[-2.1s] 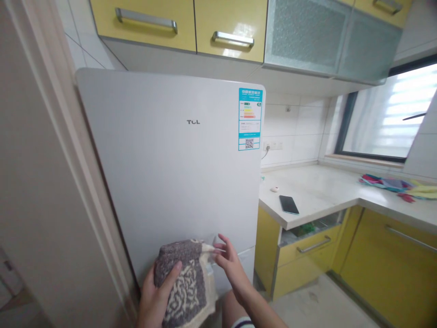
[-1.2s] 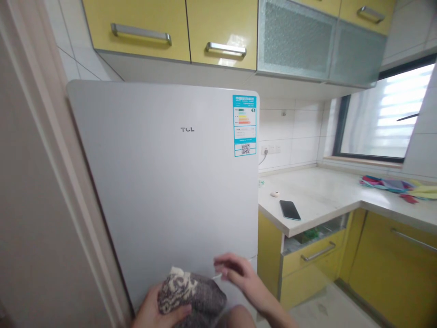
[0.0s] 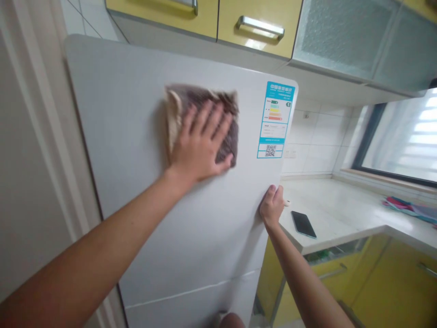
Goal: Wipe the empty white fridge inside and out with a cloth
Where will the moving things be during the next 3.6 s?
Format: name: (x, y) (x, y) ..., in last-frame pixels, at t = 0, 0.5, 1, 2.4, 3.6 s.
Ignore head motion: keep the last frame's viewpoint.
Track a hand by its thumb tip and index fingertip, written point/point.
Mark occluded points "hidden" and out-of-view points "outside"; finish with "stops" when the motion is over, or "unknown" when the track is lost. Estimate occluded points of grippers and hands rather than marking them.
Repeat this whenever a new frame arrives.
gray-brown patterned cloth: (203, 126) (149, 148) (214, 162) (275, 84) (203, 276)
left hand: (227, 155)/(228, 113) (174, 165)/(170, 129) (231, 186)/(241, 157) (314, 84)/(293, 79) (208, 294)/(231, 282)
right hand: (273, 186)/(269, 192) (275, 188)/(268, 195) (275, 188)/(268, 196) (274, 188)/(263, 191) (279, 214)/(274, 207)

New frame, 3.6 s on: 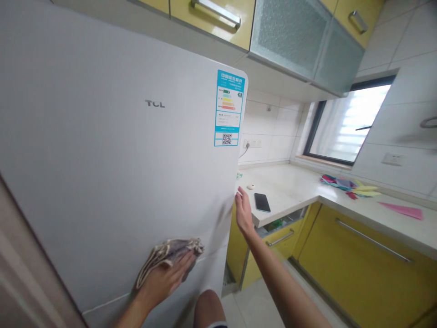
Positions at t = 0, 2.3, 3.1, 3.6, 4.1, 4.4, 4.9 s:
gray-brown patterned cloth: (171, 261) (93, 82) (142, 272) (140, 208) (139, 85) (198, 156) (209, 222)
left hand: (177, 275)/(198, 260) (157, 121)/(124, 64) (144, 276)/(159, 260) unknown
right hand: (237, 195)/(236, 190) (232, 184)/(227, 187) (232, 184)/(225, 185) (232, 184)/(225, 187) (235, 184)/(226, 184) stops

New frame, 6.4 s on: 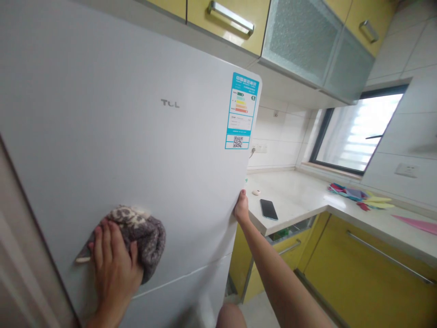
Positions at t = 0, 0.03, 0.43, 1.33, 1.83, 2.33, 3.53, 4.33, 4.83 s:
gray-brown patterned cloth: (130, 241) (127, 235) (133, 226) (140, 233) (112, 178) (102, 38) (163, 245) (19, 38) (44, 122)
left hand: (136, 242)/(113, 223) (134, 236)/(108, 217) (156, 222)/(134, 201) (172, 237)/(163, 215) (149, 190)/(146, 157) (162, 57)/outside (173, 267)/(191, 245) (100, 80)/(53, 7) (110, 141)/(71, 90)

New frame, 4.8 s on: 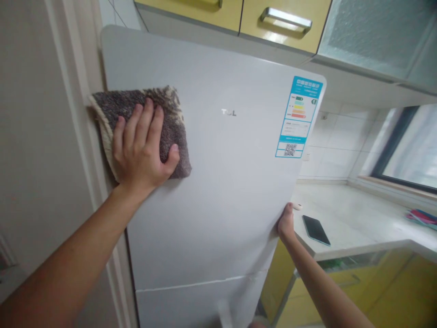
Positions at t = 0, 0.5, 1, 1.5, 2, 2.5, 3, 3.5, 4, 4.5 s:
gray-brown patterned cloth: (142, 132) (151, 205) (160, 263) (176, 282) (226, 279) (260, 262) (287, 174) (271, 82) (155, 54) (142, 174)
left hand: (178, 147)/(160, 107) (178, 210)/(165, 186) (180, 265)/(174, 250) (193, 292)/(199, 279) (237, 293)/(252, 288) (271, 268)/(276, 262) (311, 184)/(303, 176) (297, 56)/(271, 60) (164, 54)/(149, 26) (143, 186)/(128, 158)
right hand: (289, 202)/(274, 200) (290, 201)/(276, 199) (291, 202)/(275, 199) (290, 202)/(273, 200) (289, 202)/(270, 199) (289, 203)/(269, 198) (304, 253)/(297, 241) (289, 220)/(284, 209) (297, 175)/(280, 179) (296, 176)/(278, 179)

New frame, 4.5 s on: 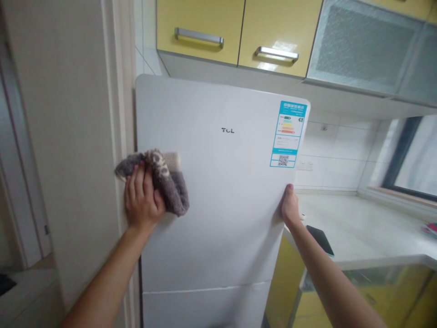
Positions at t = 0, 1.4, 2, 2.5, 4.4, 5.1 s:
gray-brown patterned cloth: (157, 179) (186, 104) (199, 272) (165, 301) hidden (294, 113)
left hand: (158, 190)/(148, 167) (204, 107)/(198, 81) (205, 284)/(219, 273) (165, 320)/(188, 303) unknown
right hand: (290, 184)/(277, 187) (291, 185)/(279, 194) (291, 186)/(277, 191) (291, 186)/(277, 192) (291, 186)/(277, 191) (287, 197)/(277, 199)

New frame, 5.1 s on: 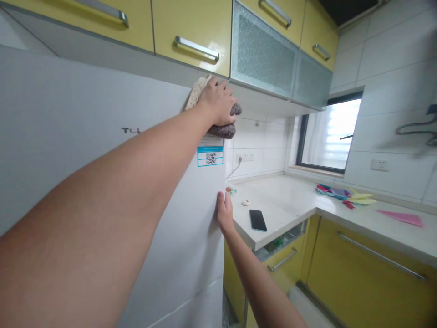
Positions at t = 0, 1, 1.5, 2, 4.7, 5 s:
gray-brown patterned cloth: (215, 109) outside outside outside hidden hidden
left hand: (237, 116)/(233, 104) (221, 309)/(221, 313) outside outside unknown
right hand: (221, 193)/(217, 195) outside/(232, 327) outside/(154, 324) outside unknown

